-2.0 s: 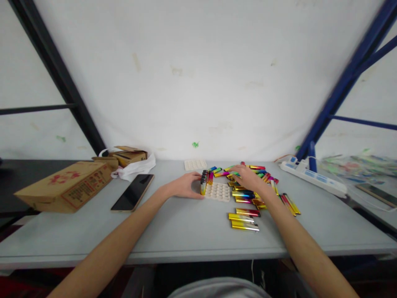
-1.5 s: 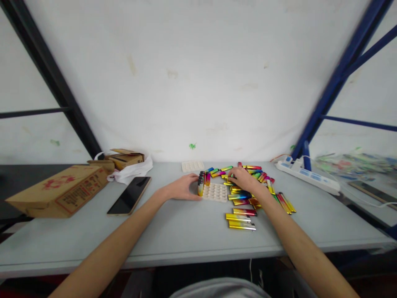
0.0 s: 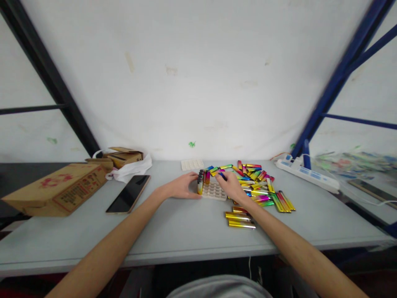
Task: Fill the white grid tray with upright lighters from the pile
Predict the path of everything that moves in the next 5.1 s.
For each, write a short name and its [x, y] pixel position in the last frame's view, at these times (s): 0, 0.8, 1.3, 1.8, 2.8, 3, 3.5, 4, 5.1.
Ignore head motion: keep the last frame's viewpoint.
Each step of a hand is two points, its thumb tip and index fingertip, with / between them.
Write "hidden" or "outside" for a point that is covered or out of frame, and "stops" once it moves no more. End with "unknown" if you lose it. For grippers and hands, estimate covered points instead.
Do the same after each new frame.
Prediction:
blue and gold lighter: [223, 176] [209, 178] [207, 178] stops
blue and gold lighter: [214, 170] [214, 170] [214, 170] [214, 170] [218, 172] [220, 164] [223, 173] [222, 174] [209, 178]
right hand: [215, 174]/[222, 182] [207, 181]/[211, 182] [205, 182]/[211, 180] [216, 175]/[211, 167] [220, 172]/[220, 171] [223, 163]/[224, 163] [221, 162]/[221, 169] [216, 173]/[224, 180] [206, 181]/[210, 183]

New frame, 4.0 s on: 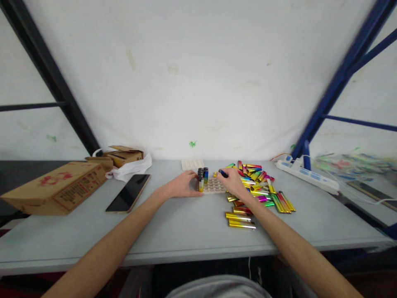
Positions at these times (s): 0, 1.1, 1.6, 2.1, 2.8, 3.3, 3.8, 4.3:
blue and gold lighter: [223, 174] [210, 178] [206, 179] stops
red and gold lighter: [240, 165] [240, 165] [240, 165] [236, 166] [229, 169] [226, 173] [219, 171] [215, 178]
right hand: [217, 173]/[225, 180] [207, 181]/[210, 183] [220, 168]/[222, 173] unknown

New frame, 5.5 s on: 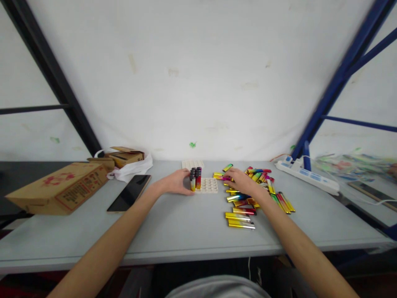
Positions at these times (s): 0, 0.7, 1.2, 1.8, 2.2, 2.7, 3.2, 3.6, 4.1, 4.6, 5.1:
magenta and gold lighter: [224, 178] [228, 169] [224, 168] [219, 179] [218, 178] [215, 176] [208, 179] [206, 182] [200, 184] stops
green and gold lighter: [219, 175] [219, 175] [219, 175] [219, 175] [219, 175] [219, 175] [219, 175] [219, 175] [219, 173] [218, 166] [220, 173]
left hand: [194, 193]/[193, 179] [201, 194]/[201, 181] stops
right hand: [224, 181]/[222, 178] [225, 167]/[226, 168] [220, 165]/[222, 170] [215, 169]/[221, 184] [215, 169]/[220, 184] [215, 168]/[214, 182] [208, 180]/[211, 184] [204, 186]/[212, 190] [223, 176]/[221, 173] [222, 167]/[219, 166] [219, 164]/[216, 168]

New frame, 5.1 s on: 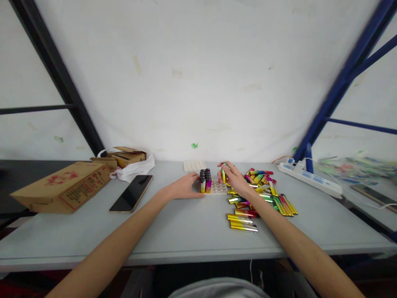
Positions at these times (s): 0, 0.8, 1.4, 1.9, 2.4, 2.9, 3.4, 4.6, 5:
green and gold lighter: [223, 174] [226, 173] [218, 176] [213, 177] [211, 176] [211, 176] [211, 176] [211, 176] hidden
green and gold lighter: hidden hidden hidden [234, 173] [233, 174] [226, 170] [226, 170] [218, 177] [212, 177]
right hand: [222, 165]/[219, 169] [220, 170]/[226, 179] [217, 174]/[221, 180] [214, 180]/[216, 180] [229, 176]/[231, 172] [226, 174]/[224, 163] [220, 169]/[220, 174] [213, 177]/[218, 183] [209, 180]/[216, 182]

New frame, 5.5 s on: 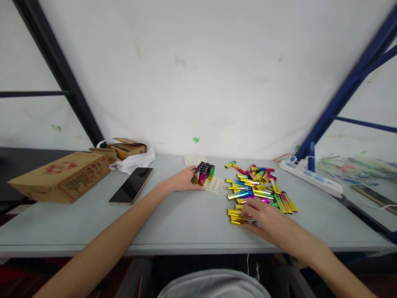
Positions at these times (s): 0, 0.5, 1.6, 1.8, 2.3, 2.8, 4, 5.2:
silver and gold lighter: [243, 221] [242, 213] [227, 168] [224, 171] [220, 168] [211, 172] stops
silver and gold lighter: [239, 213] [239, 213] [239, 213] [239, 213] [239, 213] hidden [239, 208] [230, 163]
right hand: [243, 221]/[240, 217] [247, 216]/[242, 214] [225, 159]/[228, 171] [222, 164]/[225, 174] [216, 164]/[216, 169] [212, 170]/[213, 171] [240, 208]/[241, 207] [229, 150]/[228, 158]

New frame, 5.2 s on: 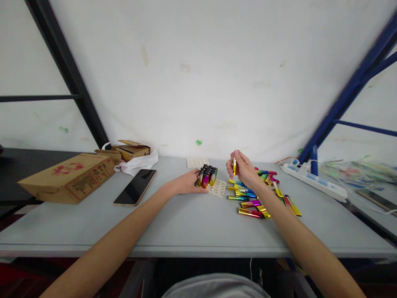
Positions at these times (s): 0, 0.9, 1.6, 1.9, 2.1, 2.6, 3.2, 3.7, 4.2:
silver and gold lighter: [234, 166] [221, 174] [214, 180] stops
red and gold lighter: hidden [273, 173] [273, 173] [273, 173] [273, 173] [273, 174] [271, 156] [249, 166] [226, 176]
right hand: [233, 153]/[232, 162] [223, 166]/[219, 179] [211, 179]/[216, 180] [208, 183]/[216, 185] [224, 168]/[227, 176] [275, 174]/[269, 174] [273, 148]/[268, 153] unknown

